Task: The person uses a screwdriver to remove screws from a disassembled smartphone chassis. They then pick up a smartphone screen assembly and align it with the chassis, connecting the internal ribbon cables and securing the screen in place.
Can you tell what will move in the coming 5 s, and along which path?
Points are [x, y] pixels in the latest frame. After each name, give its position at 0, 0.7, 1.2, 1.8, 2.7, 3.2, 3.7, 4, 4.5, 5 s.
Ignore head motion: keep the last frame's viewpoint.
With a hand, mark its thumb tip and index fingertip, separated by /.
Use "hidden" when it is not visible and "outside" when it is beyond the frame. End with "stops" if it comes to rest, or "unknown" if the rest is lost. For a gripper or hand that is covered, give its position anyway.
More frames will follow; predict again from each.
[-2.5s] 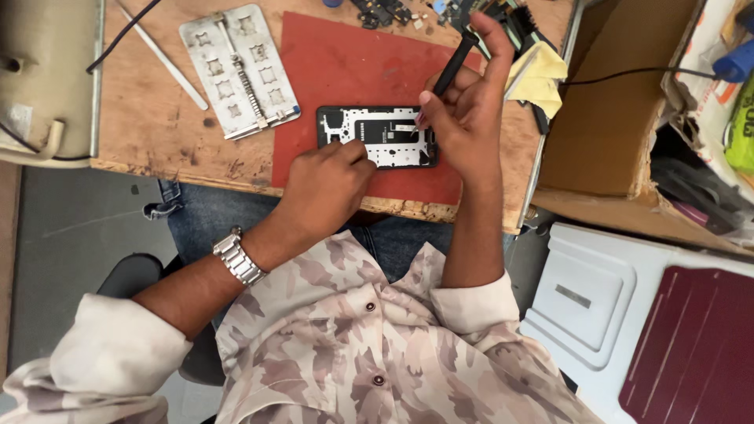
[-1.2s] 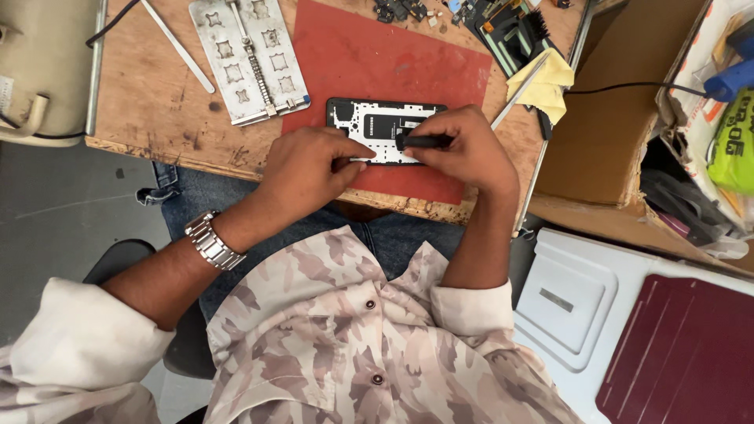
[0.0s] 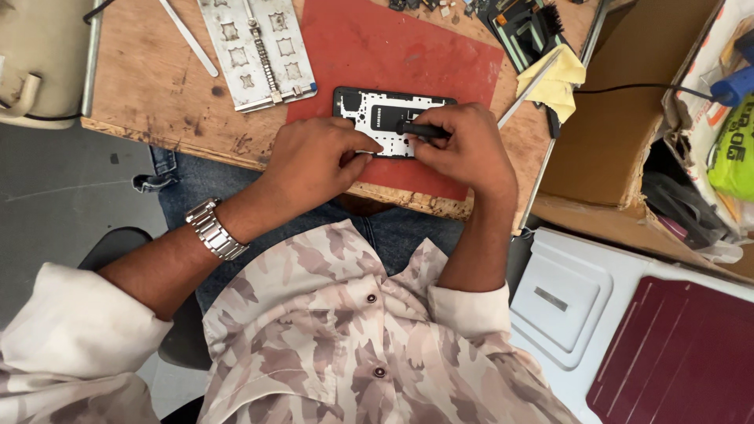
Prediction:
black and pink screwdriver: [419, 130] [507, 98] [450, 131] [437, 126] [448, 139] [432, 143] [474, 118] [502, 114] [481, 123] [463, 129]
left hand: [363, 160]/[374, 153] [393, 152]/[396, 146] [395, 132]/[395, 128] [407, 126]/[399, 132] [400, 135]/[395, 120] [398, 142]/[395, 136] [407, 141]/[394, 136] stops
right hand: [414, 143]/[416, 130] [471, 106]/[473, 106] [430, 145]/[434, 134] [422, 135]/[423, 123] [429, 145]/[428, 138] [427, 153]/[424, 133] [451, 130]/[450, 125] [507, 102]/[503, 100] [473, 116]/[534, 93] [450, 128]/[506, 109]

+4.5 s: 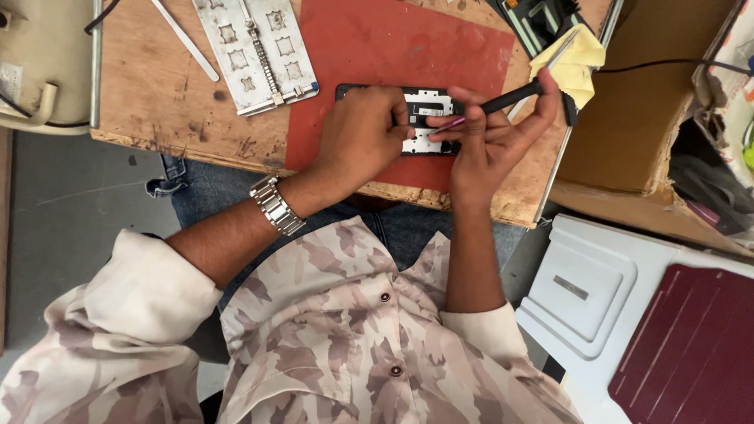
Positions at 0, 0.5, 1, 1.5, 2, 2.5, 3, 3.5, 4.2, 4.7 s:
black and pink screwdriver: [487, 108] [468, 115] [462, 116] [444, 128] [451, 132] [439, 136] [440, 136] [442, 137] [440, 141] [441, 135]
left hand: [407, 129]/[397, 125] [409, 131]/[399, 127] [403, 127]/[397, 128] [406, 130]/[397, 124] [406, 128]/[398, 124] [403, 130]/[396, 125] [405, 129]/[399, 125] [405, 128]/[399, 125] [405, 129]/[399, 126] [411, 141]/[416, 131]
right hand: [478, 101]/[544, 72] [453, 115]/[514, 91] [441, 115]/[500, 94] [431, 126]/[453, 115] [452, 136]/[478, 140] [436, 135]/[456, 133] [436, 134]/[460, 139] [438, 135]/[465, 141] [437, 135]/[456, 147] [422, 140]/[459, 143]

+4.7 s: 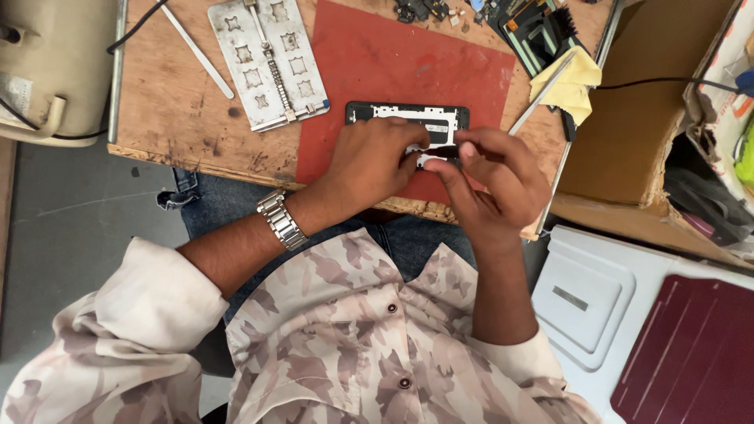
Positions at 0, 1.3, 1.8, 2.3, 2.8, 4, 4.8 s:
right hand: [428, 156]/[462, 159] [439, 145]/[464, 146] [434, 151]/[456, 147] [433, 144]/[457, 127] [443, 140]/[478, 128] [431, 158]/[466, 152] [450, 145]/[461, 134]

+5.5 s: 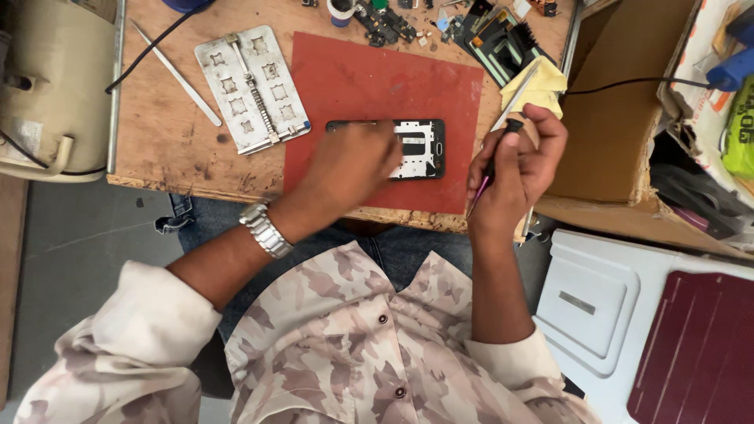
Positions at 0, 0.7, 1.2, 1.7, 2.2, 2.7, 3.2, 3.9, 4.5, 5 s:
black and pink screwdriver: [495, 163] [468, 26] [471, 18] [475, 8] [435, 159] [440, 175] [479, 164] [498, 179] [499, 190] [503, 164]
left hand: [396, 145]/[381, 142] [367, 154]/[360, 155] [420, 241]/[420, 234] [431, 201]/[426, 197] [404, 164]/[404, 160] [404, 175]/[408, 166] [402, 173]/[405, 167] [417, 200]/[421, 188] [408, 194]/[415, 182] [400, 173]/[403, 138]
right hand: [512, 130]/[528, 110] [456, 27]/[466, 18] unknown

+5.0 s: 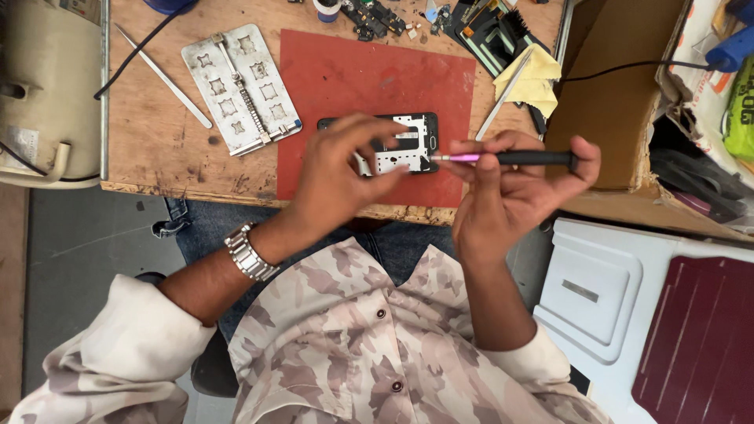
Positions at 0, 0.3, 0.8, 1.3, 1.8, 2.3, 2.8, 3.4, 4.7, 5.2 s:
black and pink screwdriver: [502, 158] [482, 116] [465, 107] [466, 110] [478, 115] [474, 117] [465, 117] [467, 117] [453, 112] [433, 109]
left hand: [398, 170]/[399, 134] [386, 171]/[390, 148] [400, 147]/[403, 125] [402, 144]/[406, 120] [402, 129]/[408, 123] [407, 127]/[404, 122] [407, 124]/[406, 129] [408, 115]/[404, 127] [413, 119]/[391, 129] [415, 113]/[383, 129]
right hand: [487, 150]/[568, 138] [471, 112]/[554, 96] [453, 110]/[514, 88] [453, 111]/[512, 95] [471, 111]/[529, 103] [464, 117]/[524, 105] [461, 115]/[514, 100] [460, 115]/[514, 107] [434, 119]/[489, 107] [418, 116]/[461, 101]

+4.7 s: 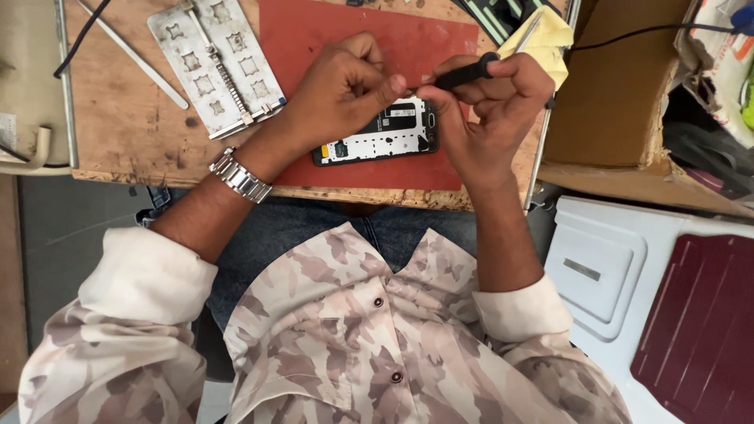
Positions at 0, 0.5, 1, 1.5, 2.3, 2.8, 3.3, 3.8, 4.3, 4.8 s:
black and pink screwdriver: [450, 79] [428, 76] [423, 74] [423, 76] [409, 75] [412, 84] [407, 91] [414, 81] [419, 75] [404, 87]
left hand: [406, 88]/[384, 100] [408, 81]/[375, 100] [404, 69]/[384, 93] [387, 53]/[382, 82] [400, 99]/[399, 83] [382, 70]/[399, 61] [385, 73]/[392, 70] [389, 79]/[395, 79] [387, 80]/[392, 79] [372, 30]/[387, 51]
right hand: [429, 87]/[491, 71] [412, 84]/[459, 65] [406, 84]/[451, 66] [421, 77]/[448, 69] [409, 78]/[426, 69] [395, 86]/[434, 101] [406, 95]/[433, 102] [403, 86]/[435, 89] [401, 79]/[437, 76] [402, 94]/[428, 94]

